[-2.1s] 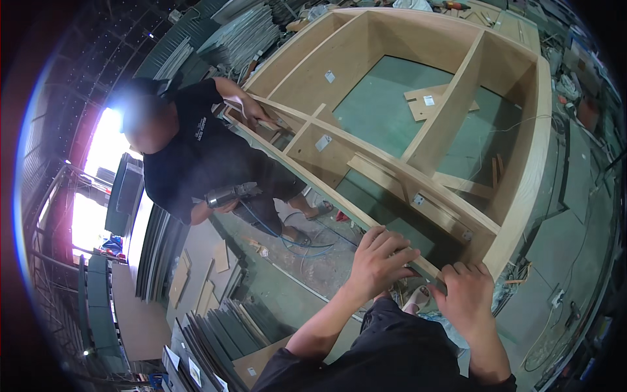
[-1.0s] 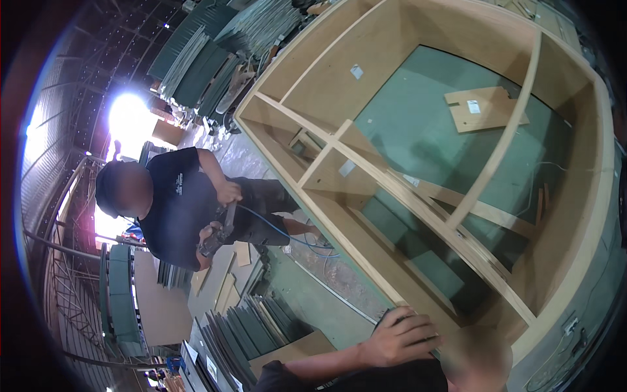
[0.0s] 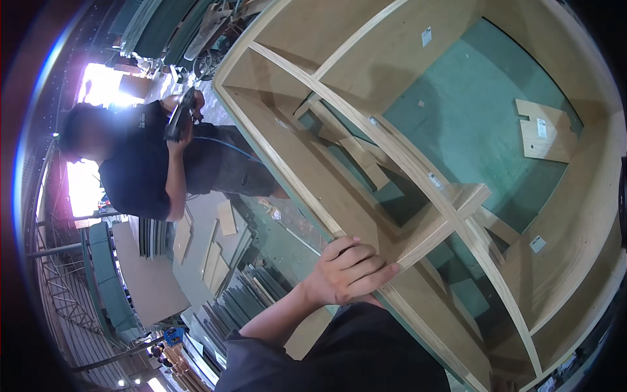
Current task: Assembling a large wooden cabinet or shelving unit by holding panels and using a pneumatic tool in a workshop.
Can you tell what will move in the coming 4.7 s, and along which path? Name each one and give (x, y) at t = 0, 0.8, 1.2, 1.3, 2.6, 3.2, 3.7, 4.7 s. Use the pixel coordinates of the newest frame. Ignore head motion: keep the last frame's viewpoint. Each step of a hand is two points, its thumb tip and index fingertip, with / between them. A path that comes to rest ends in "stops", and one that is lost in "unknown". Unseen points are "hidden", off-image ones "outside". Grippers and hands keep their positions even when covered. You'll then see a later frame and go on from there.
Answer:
left hand: (387, 303)/(393, 265) (382, 275)/(392, 276) stops
right hand: outside/(498, 377) outside/(496, 379) outside/(502, 376) outside/(496, 376) (505, 385)/(497, 378) outside/(496, 376) outside/(495, 377) (495, 387)/(504, 374)

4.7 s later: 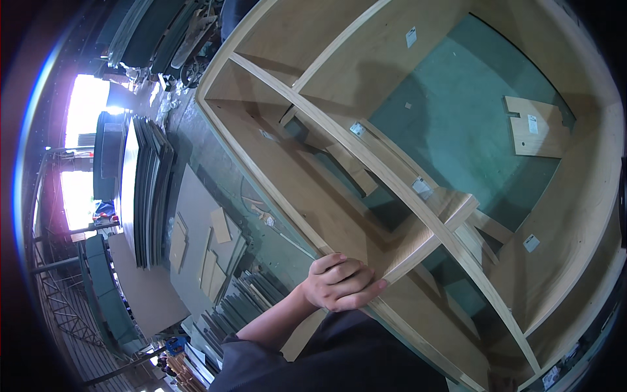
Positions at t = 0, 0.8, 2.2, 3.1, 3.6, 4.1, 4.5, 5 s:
left hand: (372, 281)/(382, 283) (383, 292)/(392, 273) (384, 304)/(393, 272) (380, 298)/(383, 270) (382, 297)/(383, 270) (379, 292)/(381, 263) (377, 287)/(377, 260) (382, 290)/(385, 259)
right hand: (493, 384)/(502, 371) outside/(495, 372) (480, 389)/(498, 371) (475, 389)/(491, 366) (478, 380)/(492, 360) (473, 390)/(490, 362) (477, 380)/(489, 359) (477, 386)/(492, 361)

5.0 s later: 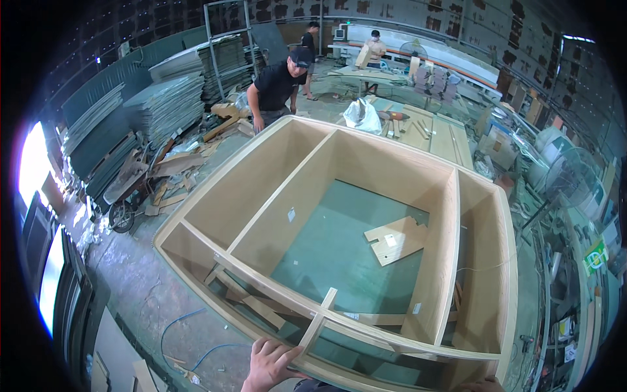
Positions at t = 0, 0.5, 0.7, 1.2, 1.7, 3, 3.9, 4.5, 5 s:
left hand: (308, 376)/(299, 348) (310, 377)/(301, 349) (309, 377)/(298, 350) (305, 377)/(288, 350) (306, 382)/(296, 368) outside outside outside outside
right hand: outside/(458, 391) outside/(459, 387) outside/(461, 391) outside/(454, 391) outside/(457, 390) outside outside (395, 368)/(398, 368) (383, 366)/(389, 361)

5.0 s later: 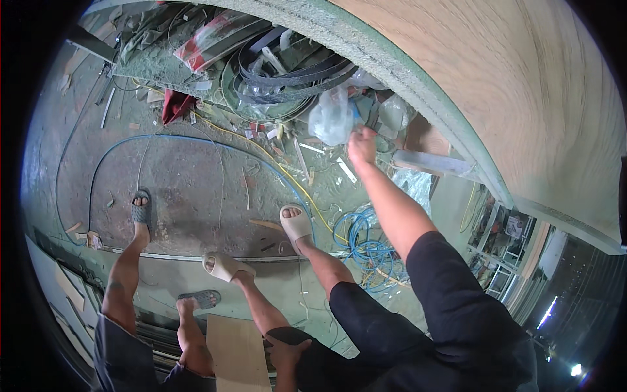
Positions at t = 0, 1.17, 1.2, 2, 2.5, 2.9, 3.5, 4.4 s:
left hand: (309, 344)/(259, 337) (306, 351)/(253, 342) (306, 352)/(253, 342) (300, 344)/(251, 337) (289, 341)/(247, 337) (283, 339)/(244, 335) (274, 341)/(245, 336) (262, 359)/(251, 352)
right hand: (349, 131)/(358, 124) (370, 120)/(373, 107) (370, 119)/(373, 107) (346, 195)/(348, 187) (337, 339)/(333, 300) (332, 334)/(331, 295) (328, 321)/(330, 286) (420, 219)/(415, 212)

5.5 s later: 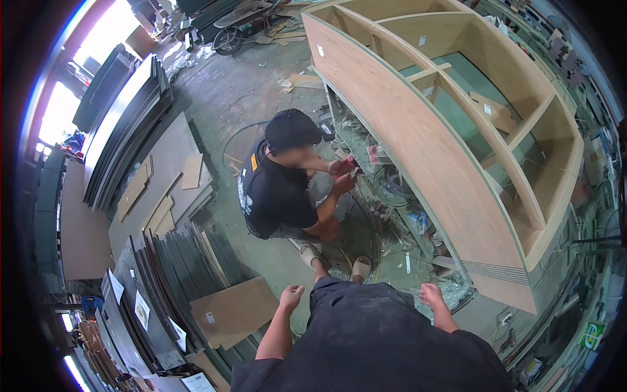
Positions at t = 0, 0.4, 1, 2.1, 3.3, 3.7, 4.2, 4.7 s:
right hand: (421, 283)/(422, 284) (421, 281)/(422, 282) (418, 283)/(419, 283) (417, 282)/(418, 281) (415, 279)/(415, 279) (412, 280)/(412, 281) stops

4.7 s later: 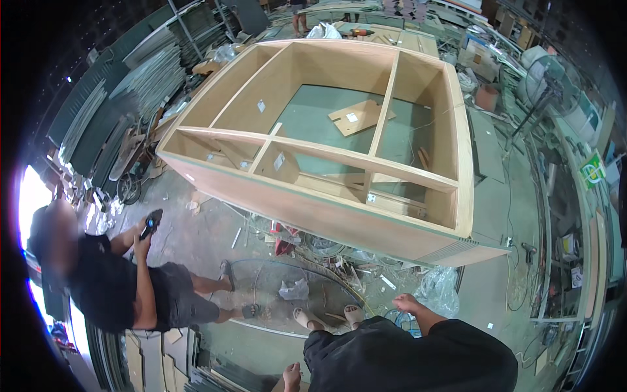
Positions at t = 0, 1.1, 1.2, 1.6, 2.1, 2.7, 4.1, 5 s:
left hand: (296, 360)/(298, 362) (278, 296)/(276, 298) (280, 296)/(279, 299) (284, 304)/(285, 309) (277, 300)/(278, 304) (271, 300)/(273, 304) (306, 338)/(302, 340) (314, 339)/(310, 340)
right hand: (391, 300)/(393, 301) (375, 336)/(376, 337) (380, 336)/(381, 337) (402, 313)/(407, 316) (377, 297)/(381, 295) (368, 314)/(375, 315) (415, 339)/(414, 340) (419, 342)/(417, 342)

